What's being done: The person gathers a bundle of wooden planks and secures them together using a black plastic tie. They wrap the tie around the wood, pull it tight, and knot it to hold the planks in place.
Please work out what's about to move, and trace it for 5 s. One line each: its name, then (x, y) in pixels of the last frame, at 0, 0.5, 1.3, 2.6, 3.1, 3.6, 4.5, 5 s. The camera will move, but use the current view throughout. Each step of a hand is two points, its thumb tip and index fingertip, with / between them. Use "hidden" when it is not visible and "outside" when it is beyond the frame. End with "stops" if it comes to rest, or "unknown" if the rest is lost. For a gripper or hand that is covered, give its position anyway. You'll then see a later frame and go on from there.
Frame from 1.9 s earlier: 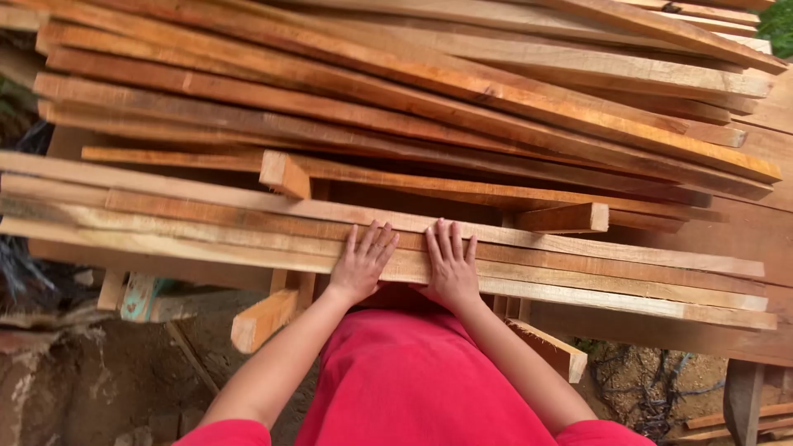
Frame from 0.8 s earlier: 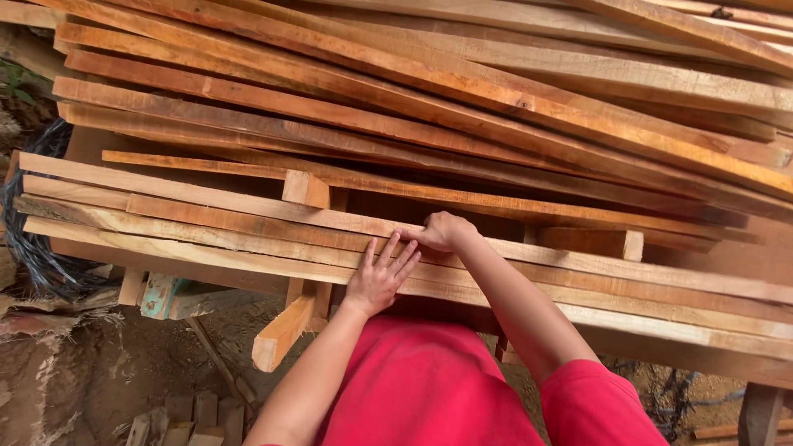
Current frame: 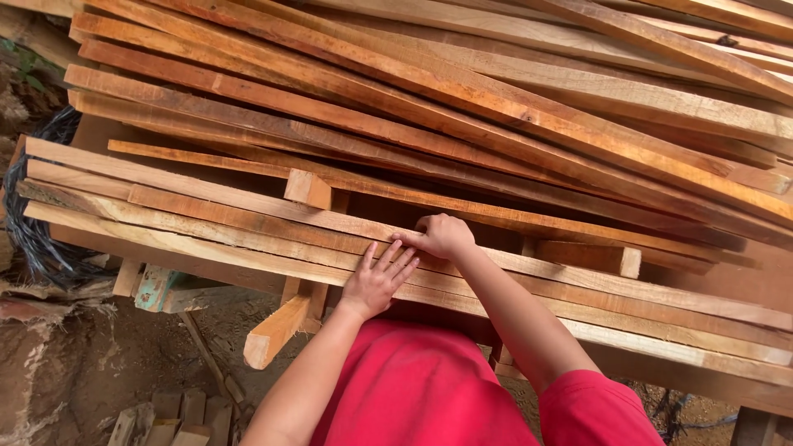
left hand: (387, 286)/(416, 259) (310, 280)/(346, 287) (298, 251)/(326, 270) (396, 318)/(392, 312) (206, 246)/(225, 262) (222, 232)/(231, 253) (241, 231)/(257, 252) (172, 257)/(182, 254)
right hand: (397, 237)/(418, 238) (400, 242)/(420, 240) (365, 231)/(385, 227) (426, 238)/(445, 225) (233, 233)/(243, 196) (218, 222)/(267, 207) (225, 219)/(262, 195) (119, 222)/(118, 203)

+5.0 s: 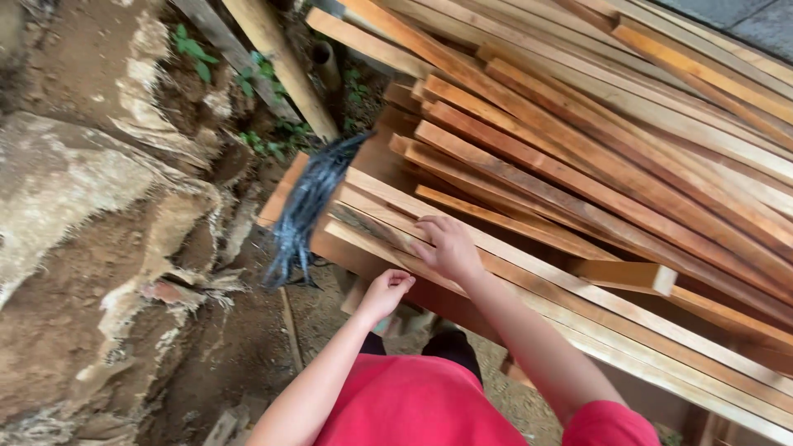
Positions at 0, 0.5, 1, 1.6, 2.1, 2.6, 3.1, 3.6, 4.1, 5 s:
black plastic tie: hidden hidden hidden (322, 181) (349, 197) (455, 231) (500, 274) (552, 288) (569, 306) (503, 302)
left hand: (413, 281)/(407, 277) (291, 217)/(293, 211) (289, 206)/(294, 196) (297, 211)/(295, 199) (296, 210)/(289, 196) (301, 224)/(274, 213) (490, 252)/(490, 236) (474, 237)/(473, 232) (533, 272)/(532, 263) (475, 327)/(481, 326)
right hand: (412, 245)/(415, 226) (319, 230)/(323, 221) (309, 203)/(319, 194) (318, 181)/(320, 188) (332, 171)/(326, 176) (433, 198)/(433, 200) (493, 249)/(489, 257) (536, 277)/(526, 268) (537, 267)/(528, 263) (506, 248)/(499, 248)

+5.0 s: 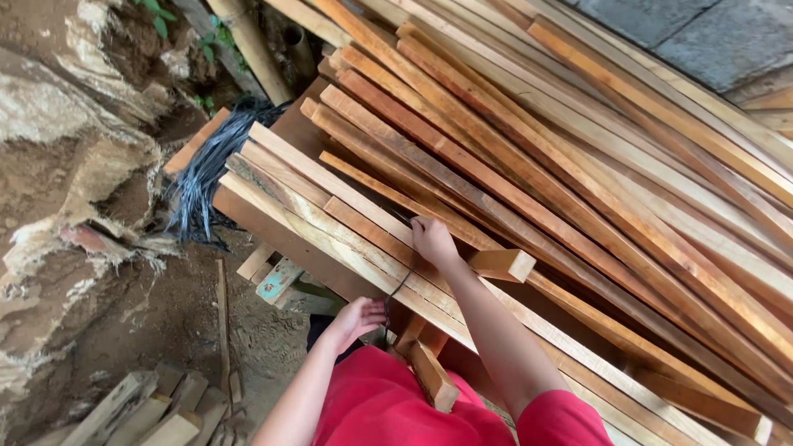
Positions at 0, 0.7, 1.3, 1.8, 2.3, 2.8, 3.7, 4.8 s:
black plastic tie: (404, 280) (397, 274) (402, 266) (403, 264) (400, 270) (454, 258) (461, 240) (404, 249)
left hand: (370, 300)/(382, 303) (353, 269)/(375, 266) (361, 268)/(377, 270) (366, 267)/(377, 272) (381, 310)/(384, 318) (392, 308)/(390, 314) (379, 285)/(392, 296) (415, 262)/(416, 261)
right hand: (413, 224)/(409, 225) (393, 200)/(405, 223) (394, 190)/(407, 214) (392, 201)/(405, 216) (432, 254)/(407, 230) (434, 237)/(427, 248) (458, 217)/(440, 216) (413, 255)/(409, 246)

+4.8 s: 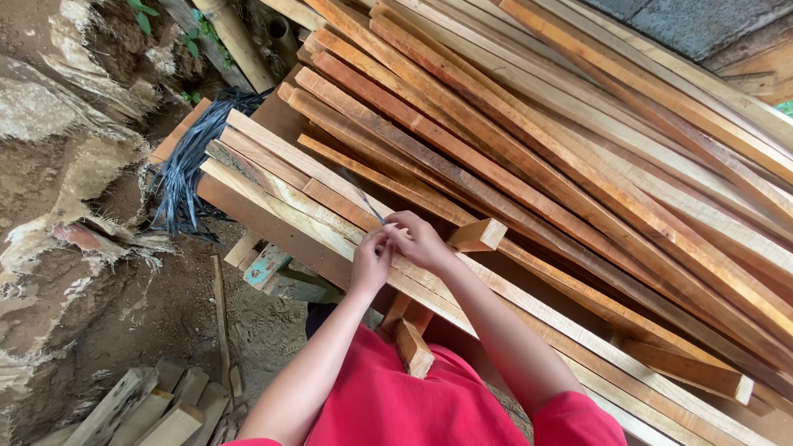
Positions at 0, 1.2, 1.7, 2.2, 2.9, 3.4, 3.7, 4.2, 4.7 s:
black plastic tie: (382, 225) (419, 250) (410, 276) (394, 268) (388, 262) (387, 262) (383, 269) (383, 263) (400, 256)
left hand: (394, 239)/(395, 238) (401, 288)/(401, 307) (349, 289)/(347, 292) (367, 273)/(380, 266) (366, 265)/(382, 259) (366, 264)/(382, 259) (362, 275)/(379, 270) (361, 284)/(373, 281) (346, 285)/(363, 303)
right hand: (389, 230)/(386, 222) (424, 174)/(412, 185) (413, 213)/(410, 212) (386, 196)/(406, 220) (383, 204)/(390, 210) (386, 206)/(391, 210) (395, 207)/(399, 218) (423, 253)/(413, 229) (421, 225)/(418, 234)

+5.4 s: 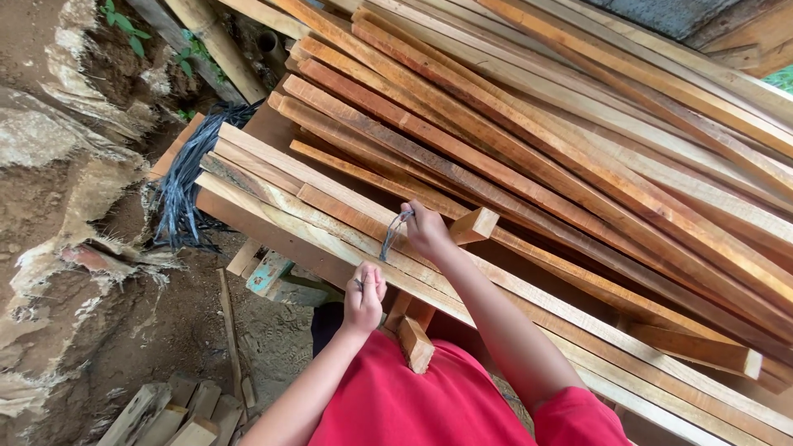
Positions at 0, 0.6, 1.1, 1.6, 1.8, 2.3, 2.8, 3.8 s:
black plastic tie: (390, 235) (395, 221) (385, 206) (395, 200) (400, 201) (394, 200) (382, 202) (384, 198)
left hand: (368, 267)/(378, 285) (404, 210)/(412, 209) (397, 198)/(413, 209) (407, 198)/(410, 218) (412, 201)/(411, 220) (401, 198)/(406, 216) (387, 197)/(397, 215) (393, 200)/(404, 210)
right hand: (403, 208)/(403, 218) (392, 176)/(380, 175) (406, 227)/(422, 219) (413, 197)/(411, 201) (417, 192)/(412, 195) (404, 222)/(401, 216) (401, 220)/(395, 213) (422, 195)/(410, 178)

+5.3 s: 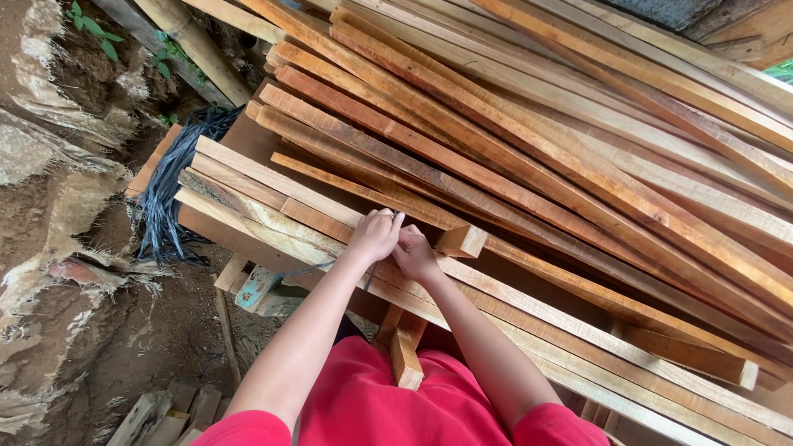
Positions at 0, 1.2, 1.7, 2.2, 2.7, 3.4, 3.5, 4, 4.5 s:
black plastic tie: (375, 263) (389, 253) (385, 239) (384, 244) (382, 249) (386, 242) (389, 239) stops
left hand: (401, 218)/(390, 235) (400, 233)/(399, 230) (390, 228)/(390, 223) (392, 238)/(384, 222) (389, 237)/(394, 234) (390, 227)/(391, 224) (392, 225)/(393, 224) (389, 239)/(386, 245) (384, 249)/(378, 265)
right hand: (388, 242)/(390, 249) (411, 207)/(402, 216) (400, 227)/(412, 224) (389, 239)/(388, 230) (397, 242)/(394, 245) (397, 229)/(392, 230) (400, 227)/(395, 227) (406, 219)/(400, 221) (406, 218)/(401, 221)

